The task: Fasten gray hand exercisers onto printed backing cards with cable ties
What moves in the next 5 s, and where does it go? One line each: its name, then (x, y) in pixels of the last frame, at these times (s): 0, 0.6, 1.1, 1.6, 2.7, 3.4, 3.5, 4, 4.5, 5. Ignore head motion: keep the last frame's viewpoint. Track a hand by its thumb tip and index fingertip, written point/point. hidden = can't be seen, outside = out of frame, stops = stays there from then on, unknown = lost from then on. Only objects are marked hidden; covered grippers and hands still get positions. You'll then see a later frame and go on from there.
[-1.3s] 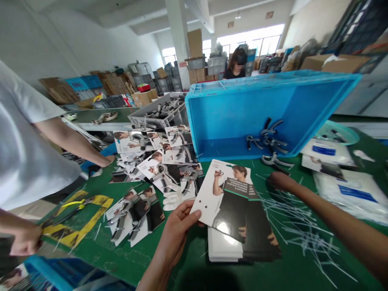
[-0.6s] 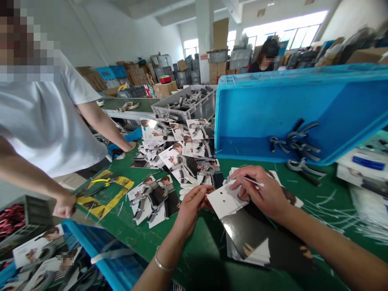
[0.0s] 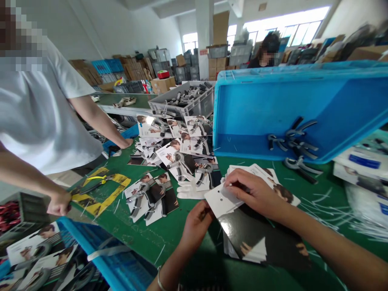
printed backing card: (242, 212) (243, 211) (243, 213) (242, 211) (259, 215) stops
gray hand exerciser: (301, 168) (301, 168) (301, 168) (301, 168) (323, 156) (262, 210) (262, 207) (264, 213) stops
white cable tie: (229, 186) (220, 191) (219, 195) (219, 197) (267, 238) stops
left hand: (216, 212)/(218, 207) (222, 202)/(221, 191) (222, 202)/(220, 192) (203, 190)/(205, 185) (211, 198)/(200, 178) (245, 186)/(251, 183) (252, 186)/(257, 181) (266, 196)/(267, 195) (265, 196)/(267, 195) (267, 198)/(269, 200)
right hand: (229, 187)/(227, 188) (223, 190)/(221, 192) (227, 194)/(221, 194) (222, 194)/(221, 195) (336, 169)/(326, 176) (290, 226)/(280, 216) (278, 230)/(269, 226) (275, 197)/(271, 206) (269, 205)/(267, 214) (269, 201)/(268, 212)

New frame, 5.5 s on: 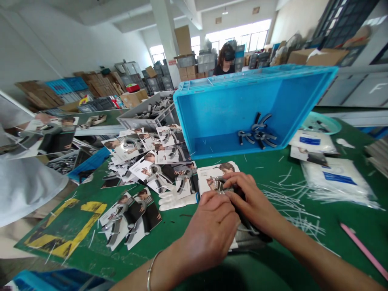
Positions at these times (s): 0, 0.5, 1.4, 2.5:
white cable tie: (242, 232) (242, 232) (211, 220) (214, 221)
left hand: (236, 218)/(241, 222) (229, 209)/(225, 199) (205, 218)/(205, 213) (212, 217)/(214, 223)
right hand: (229, 191)/(226, 189) (227, 190)/(226, 193) (224, 218)/(223, 223) (221, 219)/(225, 223)

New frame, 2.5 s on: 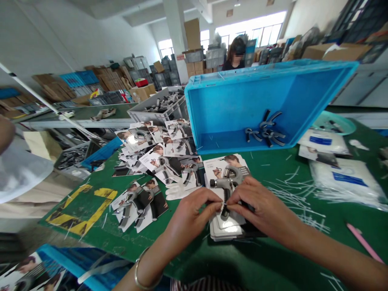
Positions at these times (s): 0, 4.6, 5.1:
right hand: (228, 206)/(232, 211) (257, 176)/(256, 170) (247, 179)/(247, 173)

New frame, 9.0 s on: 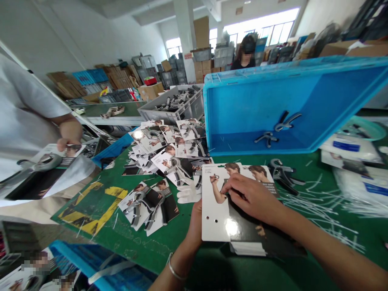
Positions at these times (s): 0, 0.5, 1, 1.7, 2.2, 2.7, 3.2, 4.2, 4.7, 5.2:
printed backing card: (229, 202) (229, 199) (227, 195) (248, 196) (250, 196) (250, 196) (250, 196) (235, 208) stops
white cable tie: hidden hidden hidden hidden (294, 193) (307, 180) (310, 164) (228, 172) (219, 179) (209, 188)
white cable tie: (227, 192) (228, 190) (225, 188) (265, 190) stops
left hand: (218, 200)/(219, 204) (222, 198)/(218, 201) (212, 188)/(211, 180) (227, 198)/(223, 189) (217, 192)/(216, 188) (272, 193)/(284, 183) (219, 192)/(214, 185) (211, 198)/(208, 190) (214, 213)/(213, 203) (215, 202)/(213, 192)
right hand: (231, 191)/(224, 194) (233, 188)/(225, 190) (229, 191)/(227, 193) (289, 198)/(291, 203) (300, 201)/(297, 202) (307, 187)/(301, 185) (280, 173)/(277, 175) (223, 178)/(221, 184) (219, 184)/(218, 185) (214, 187)/(212, 188)

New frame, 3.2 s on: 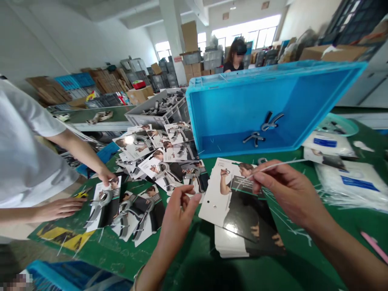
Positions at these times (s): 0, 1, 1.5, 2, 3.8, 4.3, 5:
printed backing card: (229, 196) (219, 210) (218, 211) (218, 210) (240, 206) stops
gray hand exerciser: (267, 170) (267, 170) (267, 170) (267, 170) (274, 163) (245, 182) (243, 203)
white cable tie: (276, 165) (207, 176) (198, 183) (191, 192) (242, 223) stops
left hand: (202, 195)/(198, 188) (196, 201)/(194, 193) (199, 216)/(199, 206) (202, 205)/(199, 194) (194, 198)/(195, 188) (227, 180)/(232, 171) (241, 188)/(244, 187)
right hand: (256, 173)/(254, 175) (206, 181)/(205, 187) (202, 187)/(201, 188) (198, 190)/(197, 191) (278, 157)/(273, 156) (271, 184)/(250, 177) (244, 198)/(244, 201)

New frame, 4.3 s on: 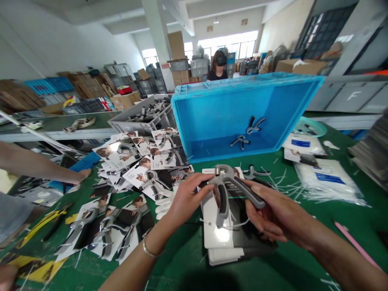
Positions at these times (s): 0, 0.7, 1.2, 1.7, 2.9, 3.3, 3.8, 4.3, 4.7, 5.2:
gray hand exerciser: (229, 188) (229, 208) (229, 209) (229, 209) (227, 210) (227, 210) (231, 208) stops
white cable tie: (226, 226) (226, 226) (226, 226) (226, 226) (216, 241) (219, 241) (226, 232) (232, 234) (229, 234) (227, 235)
left hand: (213, 187)/(217, 177) (226, 193)/(229, 192) (226, 194)/(228, 193) (227, 200)/(230, 199) (210, 238)/(212, 229) (206, 229)/(206, 229) (221, 232)/(222, 232) stops
right hand: (252, 188)/(235, 182) (229, 203)/(229, 206) (230, 204)/(232, 210) (229, 202)/(231, 208) (235, 250)/(230, 244) (238, 240)/(238, 245) (235, 226)/(233, 229) (238, 229)/(241, 235) (235, 229)/(239, 236) (235, 230)/(239, 237)

